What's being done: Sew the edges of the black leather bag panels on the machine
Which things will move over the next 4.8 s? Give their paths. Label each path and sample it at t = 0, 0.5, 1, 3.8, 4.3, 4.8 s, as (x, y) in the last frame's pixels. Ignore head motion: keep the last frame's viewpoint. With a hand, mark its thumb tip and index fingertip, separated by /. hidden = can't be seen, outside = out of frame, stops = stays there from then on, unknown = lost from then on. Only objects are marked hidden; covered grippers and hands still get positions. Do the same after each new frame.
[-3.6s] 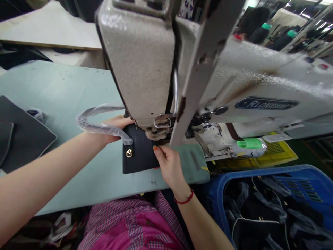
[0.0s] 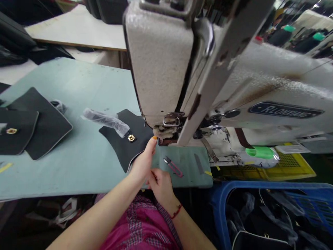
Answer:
black leather bag panel with wrapped handle: (129, 139) (127, 146) (131, 144) (109, 140) (104, 139) (103, 140)
left hand: (155, 138)/(158, 141) (145, 171)/(147, 170) (135, 155)/(147, 130) (134, 155)/(134, 158) unknown
right hand: (149, 173)/(146, 180) (164, 156)/(157, 157) (151, 143)/(156, 158) (158, 136)/(151, 147) (158, 141)/(153, 152) (150, 168)/(145, 178)

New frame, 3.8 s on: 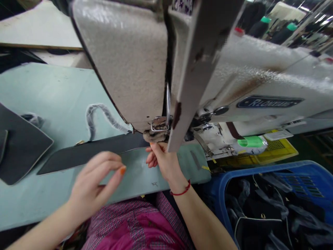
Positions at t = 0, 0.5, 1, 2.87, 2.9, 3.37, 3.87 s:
black leather bag panel with wrapped handle: (96, 151) (91, 151) (90, 151) (112, 192) (112, 193) (138, 198) (152, 195)
right hand: (151, 139)/(145, 151) (151, 144)/(148, 156) (147, 172)/(143, 183) (144, 144)/(146, 160) (144, 145)/(146, 160) (149, 146)/(156, 160) (151, 146)/(160, 158)

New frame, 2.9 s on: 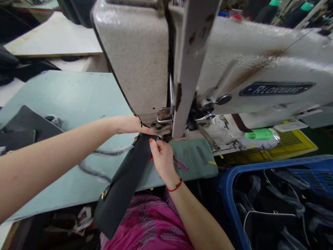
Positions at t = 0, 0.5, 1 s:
black leather bag panel with wrapped handle: (125, 183) (148, 188) (161, 186)
left hand: (149, 129)/(147, 119) (159, 137)/(160, 128) (159, 134)/(159, 129)
right hand: (151, 140)/(153, 154) (156, 141)/(163, 154) (158, 141)/(166, 152)

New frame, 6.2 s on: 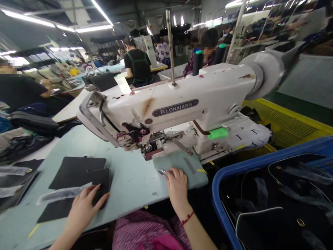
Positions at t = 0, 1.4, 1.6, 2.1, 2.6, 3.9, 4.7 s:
black leather bag panel with wrapped handle: (73, 197) (127, 206) (120, 197) (121, 195) (123, 195) (127, 148) (131, 151)
pink thread snips: (164, 174) (171, 164) stops
left hand: (105, 194)/(102, 185) (116, 195)/(113, 192) (101, 212)/(107, 203) (107, 205)/(109, 193) (110, 206)/(110, 192) (128, 155)/(131, 156) (133, 148)/(135, 148)
right hand: (169, 177)/(166, 173) (146, 198)/(150, 199) (136, 189)/(138, 184) (126, 201)/(127, 198) (135, 194)/(132, 203) (136, 161)/(138, 173) (139, 153)/(139, 165)

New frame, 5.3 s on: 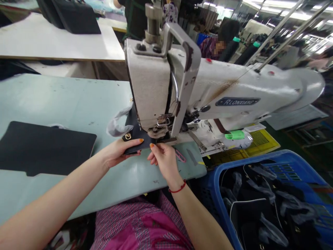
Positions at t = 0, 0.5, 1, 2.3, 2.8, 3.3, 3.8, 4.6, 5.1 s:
black leather bag panel with wrapped handle: (132, 115) (132, 115) (132, 115) (132, 115) (132, 115) (132, 105) (132, 96) hidden hidden
black leather bag panel with wrapped handle: (136, 131) (134, 135) (130, 132) (106, 160) (112, 162) (112, 162) (112, 162) (111, 158) (114, 165)
pink thread snips: (180, 154) (180, 154) (180, 154) hidden (177, 152) (165, 160) (154, 152) (181, 160) (181, 160)
right hand: (151, 143)/(150, 156) (150, 142)/(146, 156) (148, 140)/(141, 152) (159, 143)/(161, 158) (181, 156)/(181, 155) (165, 163)/(164, 159) (156, 156)/(156, 159) (154, 152)/(154, 160) (155, 151)/(161, 162)

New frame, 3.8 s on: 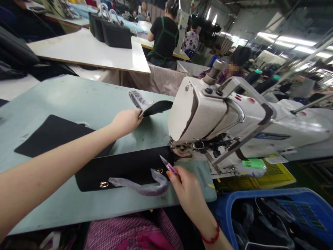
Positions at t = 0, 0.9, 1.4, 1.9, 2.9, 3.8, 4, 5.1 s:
black leather bag panel with wrapped handle: (125, 169) (126, 165) (129, 173) (133, 172) (134, 166) (131, 167) (131, 166) (128, 165)
pink thread snips: (170, 167) (196, 181) stops
left hand: (144, 117)/(142, 117) (148, 184)/(150, 167) (149, 174)/(153, 171) (151, 171)/(153, 170) (150, 162)/(151, 151) (151, 161)/(155, 151) (151, 161)/(153, 149) (149, 156)/(150, 156)
right hand: (172, 171)/(170, 174) (170, 167)/(167, 175) (171, 167)/(175, 179) (171, 163)/(176, 175) (172, 175)/(167, 185) (170, 176)/(164, 187) (170, 177)/(164, 189) (171, 172)/(169, 187)

